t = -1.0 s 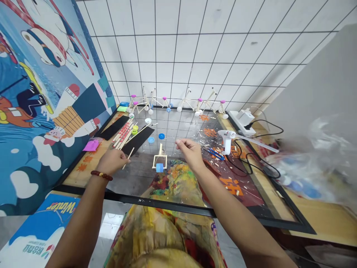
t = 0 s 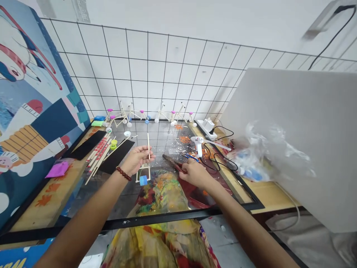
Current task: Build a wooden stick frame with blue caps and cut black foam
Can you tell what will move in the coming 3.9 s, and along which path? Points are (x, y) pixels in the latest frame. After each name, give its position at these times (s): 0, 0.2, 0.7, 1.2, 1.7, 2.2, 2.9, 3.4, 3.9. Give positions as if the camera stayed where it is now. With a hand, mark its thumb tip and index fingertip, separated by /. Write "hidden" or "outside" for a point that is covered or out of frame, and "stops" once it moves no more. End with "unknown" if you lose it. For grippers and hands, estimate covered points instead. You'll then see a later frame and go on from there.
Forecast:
short wooden stick: (149, 147) (148, 150) (148, 153) (148, 160) (149, 162) (148, 161) (144, 155) (140, 152) (142, 141)
red-handled pliers: (175, 165) (177, 155) (162, 158) (164, 162) (165, 166) (164, 165) (161, 161) (156, 157) (158, 147)
left hand: (152, 152)/(150, 149) (151, 155)/(150, 152) (150, 158)/(152, 154) (152, 159)/(154, 158) (153, 158)/(154, 164) (152, 158)/(153, 164) (149, 156)/(149, 160) (144, 154)/(143, 158) (146, 144)/(145, 147)
right hand: (181, 172)/(184, 174) (177, 163)/(184, 171) (169, 168)/(167, 167) (169, 174)/(170, 172) (171, 177)/(171, 178) (170, 176)/(177, 180) (166, 169)/(169, 168) (166, 164)/(162, 159) (167, 154)/(163, 149)

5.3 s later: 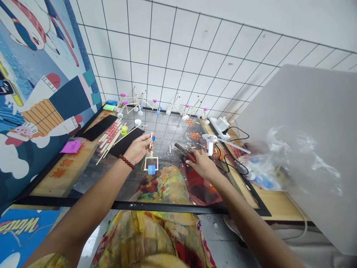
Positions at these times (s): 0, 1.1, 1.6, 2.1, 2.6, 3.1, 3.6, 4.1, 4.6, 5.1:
short wooden stick: (151, 141) (157, 143) (131, 133) hidden hidden hidden hidden (149, 167) (140, 173) (125, 167)
black foam sheet: (126, 142) (126, 142) (126, 142) (126, 142) (134, 133) (133, 148) (131, 165) stops
left hand: (154, 140)/(155, 136) (155, 139)/(151, 142) (127, 126)/(127, 129) (129, 154)/(125, 151) (123, 145)/(122, 149) unknown
right hand: (188, 161)/(192, 152) (187, 159)/(193, 155) (186, 159)/(193, 157) (176, 154)/(179, 156) (175, 156)/(175, 158) (178, 154)/(177, 156) (173, 161)/(171, 160) (208, 160)/(204, 162) (201, 156)/(202, 157) (205, 154)/(205, 155)

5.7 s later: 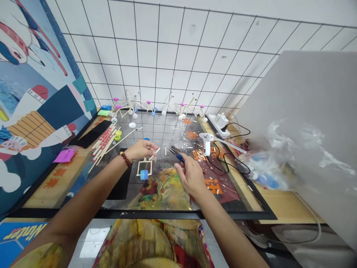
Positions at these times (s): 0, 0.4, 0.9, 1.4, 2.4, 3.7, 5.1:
black foam sheet: (120, 181) (120, 181) (123, 176) (127, 154) (152, 117) (157, 126) (155, 127)
small blue snips: (178, 155) (184, 158) (192, 155) (178, 147) (173, 119) stops
left hand: (158, 156)/(158, 151) (158, 154)/(161, 150) (131, 155)/(124, 156) (137, 147)/(136, 138) (154, 117)/(155, 119) (155, 119)/(154, 127) (156, 118)/(154, 124)
right hand: (177, 164)/(178, 156) (184, 161)/(183, 159) (193, 158)/(194, 157) (167, 145)/(172, 148) (159, 115)/(161, 119) (161, 118)/(161, 119) (158, 117)/(162, 120)

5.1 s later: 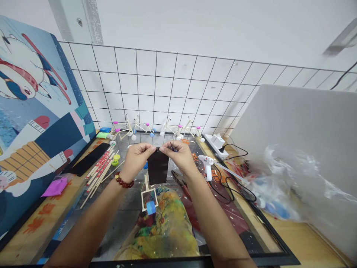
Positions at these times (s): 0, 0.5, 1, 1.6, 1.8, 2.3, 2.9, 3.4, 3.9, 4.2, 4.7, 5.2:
left hand: (157, 147)/(154, 153) (159, 149)/(156, 148) (158, 149)/(156, 152) (157, 148)/(156, 151) (157, 147)/(154, 153) (159, 147)/(155, 150) (159, 148)/(156, 151) (157, 146)/(155, 146) (155, 146)/(153, 150) (156, 145)/(155, 144) (157, 147)/(153, 154) (157, 147)/(156, 149)
right hand: (159, 148)/(162, 150) (161, 146)/(163, 149) (162, 145)/(164, 150) (160, 148)/(162, 148) (158, 150)/(161, 151) (159, 148)/(161, 150) (162, 146)/(163, 149) (160, 147)/(163, 148) (162, 145)/(164, 149) (163, 144)/(164, 146) (159, 148)/(162, 151) (164, 142)/(164, 147)

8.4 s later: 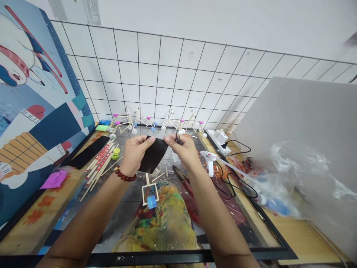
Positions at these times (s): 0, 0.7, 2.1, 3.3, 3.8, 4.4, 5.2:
black foam sheet: (153, 155) (152, 158) (149, 155) (155, 155) (149, 154) (145, 154) (149, 157)
small blue snips: (178, 138) (178, 140) (175, 145) (179, 144) (180, 139) (171, 140) (169, 141)
left hand: (156, 138)/(155, 141) (157, 138)/(155, 142) (153, 138)/(151, 145) (139, 127)/(139, 125) (153, 138)/(148, 141) (153, 137)/(150, 138) (158, 142)/(156, 141)
right hand: (165, 138)/(165, 141) (164, 139)/(164, 143) (161, 143)/(162, 146) (164, 143)/(167, 147) (166, 139)/(168, 144) (164, 144)/(165, 138) (158, 144)/(160, 145)

